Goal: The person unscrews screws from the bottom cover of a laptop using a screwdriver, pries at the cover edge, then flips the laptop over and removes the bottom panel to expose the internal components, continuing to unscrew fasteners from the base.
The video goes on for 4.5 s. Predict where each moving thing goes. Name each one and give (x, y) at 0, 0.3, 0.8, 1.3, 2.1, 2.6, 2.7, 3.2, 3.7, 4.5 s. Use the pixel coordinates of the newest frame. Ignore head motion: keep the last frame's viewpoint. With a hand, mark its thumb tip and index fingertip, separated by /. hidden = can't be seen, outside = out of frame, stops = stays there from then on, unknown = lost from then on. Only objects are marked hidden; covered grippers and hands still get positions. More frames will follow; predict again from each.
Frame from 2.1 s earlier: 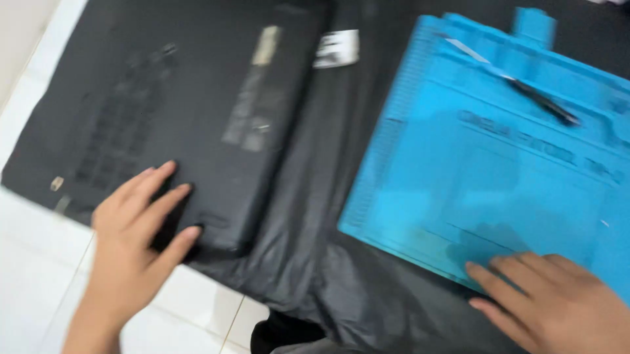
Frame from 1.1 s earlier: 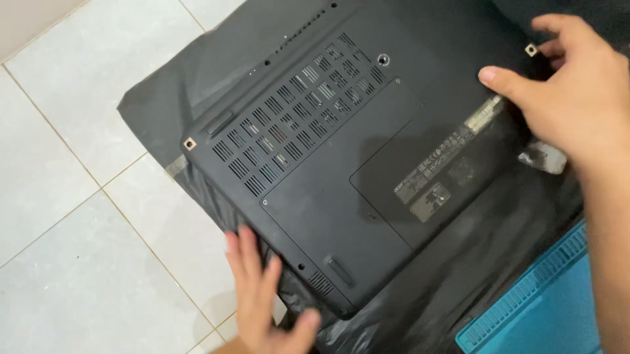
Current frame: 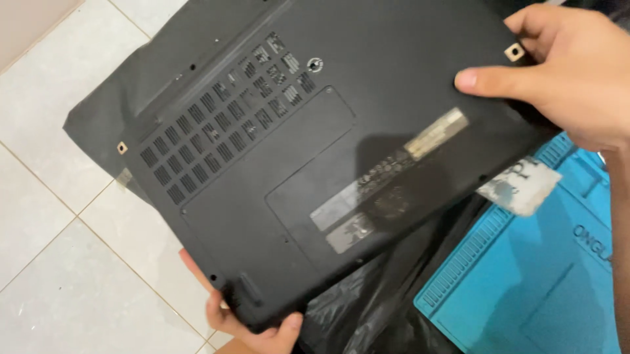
black laptop: (330, 133) (328, 141) (346, 144) (352, 140) (591, 287) outside outside outside outside outside
left hand: (292, 314)/(204, 291) (214, 311)/(153, 259) (260, 280)/(189, 298) (264, 267)/(207, 285) outside/(338, 204) outside/(475, 280) outside/(495, 291) outside/(533, 295) outside/(531, 298) outside/(525, 308)
right hand: (469, 77)/(478, 53) (524, 84)/(502, 42) (620, 85)/(593, 40) (511, 146)/(478, 107) unknown

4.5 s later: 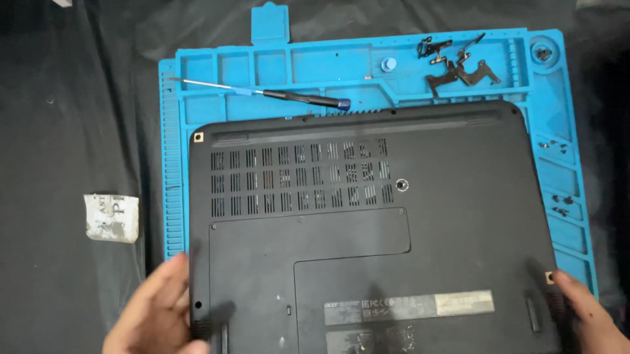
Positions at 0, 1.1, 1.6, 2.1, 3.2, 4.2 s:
black laptop: (369, 234) (350, 252) stops
black precision screwdriver with blue cap: (268, 93) (268, 93) (268, 93) (269, 117) (527, 181) (520, 200)
left hand: (205, 337)/(184, 258) (253, 294)/(223, 228) (292, 295)/(286, 231) (286, 284)/(281, 222) (300, 277)/(308, 219) (302, 277)/(310, 216)
right hand: (554, 273)/(531, 269) (525, 353)/(577, 287) (282, 157)/(274, 125) (277, 139)/(282, 122) (582, 194)/(580, 154) (573, 210)/(576, 184)

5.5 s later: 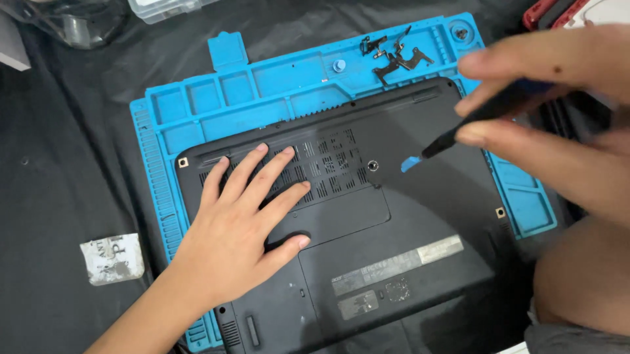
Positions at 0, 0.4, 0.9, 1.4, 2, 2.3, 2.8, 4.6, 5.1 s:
black precision screwdriver with blue cap: (458, 135) (443, 156) (444, 155) (425, 150) (419, 161) (418, 155) (420, 164) hidden (327, 292)
left hand: (304, 243)/(303, 187) (301, 245)/(303, 190) (407, 186)/(412, 176) (347, 184)/(360, 142) (353, 188)/(363, 147) (352, 188)/(363, 146) (350, 186)/(362, 144) (191, 89)/(186, 84) (300, 146)/(286, 121)
right hand: (474, 134)/(477, 60) (466, 142)/(444, 81) (445, 150)/(407, 101) (448, 135)/(415, 107) (438, 156)/(416, 99) (440, 151)/(407, 92) (434, 168)/(417, 103) unknown

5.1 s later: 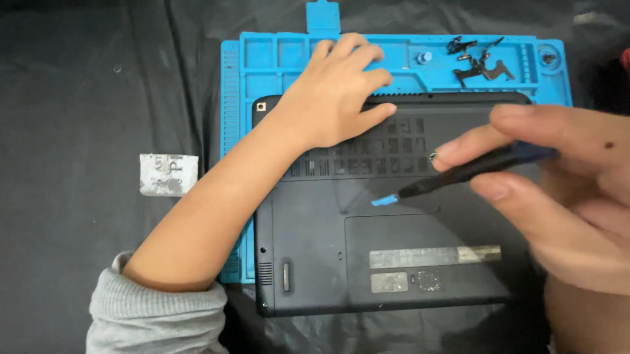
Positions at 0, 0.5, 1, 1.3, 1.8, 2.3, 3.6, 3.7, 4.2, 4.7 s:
black precision screwdriver with blue cap: (438, 181) (446, 140) (449, 137) (448, 142) (438, 147) (430, 148) (436, 149) (434, 154) (416, 153) (398, 146)
right hand: (487, 178)/(507, 113) (508, 116)/(489, 96) (521, 109)/(539, 49) (520, 116)/(536, 62) (502, 129)/(512, 70) (483, 134)/(495, 58) (505, 125)/(519, 63) (504, 129)/(512, 63) (437, 153)/(474, 88) (427, 141)/(445, 56)

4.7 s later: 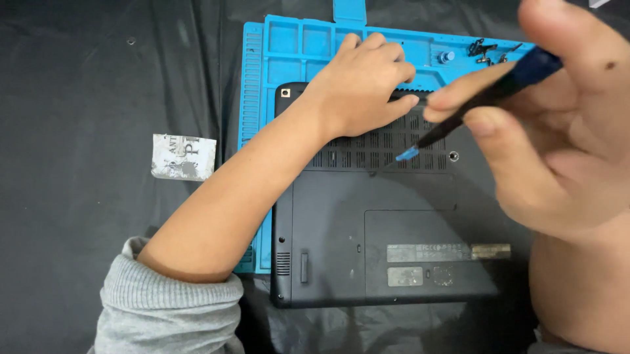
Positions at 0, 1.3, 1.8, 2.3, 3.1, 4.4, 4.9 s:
black precision screwdriver with blue cap: (448, 125) (447, 140) (460, 133) (463, 156) (455, 157) hidden hidden
left hand: (411, 105)/(403, 87) (410, 104)/(402, 87) (409, 104)/(399, 87) (408, 102)/(398, 85) (408, 101)/(398, 85) (373, 124)/(375, 112) (383, 116)/(381, 107)
right hand: (474, 124)/(526, 26) (455, 135)/(503, 63) (487, 121)/(487, 97) (521, 156)/(563, 64) (488, 146)/(563, 81) unknown

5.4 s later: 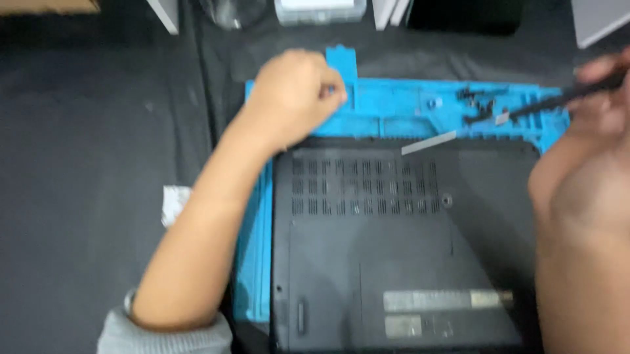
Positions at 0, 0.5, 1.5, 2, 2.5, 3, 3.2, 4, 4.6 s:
black precision screwdriver with blue cap: (527, 109) (520, 168) (402, 192) (327, 167) (324, 180) (343, 170) (338, 171) (332, 173) (311, 174)
left hand: (342, 100)/(336, 97) (341, 121)/(340, 117) (383, 131)/(361, 133) (376, 132)/(366, 133) (374, 142)/(364, 130) (353, 150)/(350, 146) (311, 183)/(319, 167) (303, 183)/(314, 165) (301, 181)/(312, 165)
right hand: outside/(609, 79) (593, 137)/outside (446, 182)/(504, 132) (352, 154)/(359, 95) (345, 158)/(347, 139) (370, 162)/(391, 111) (364, 163)/(375, 105) (353, 172)/(372, 114) (339, 183)/(322, 119)

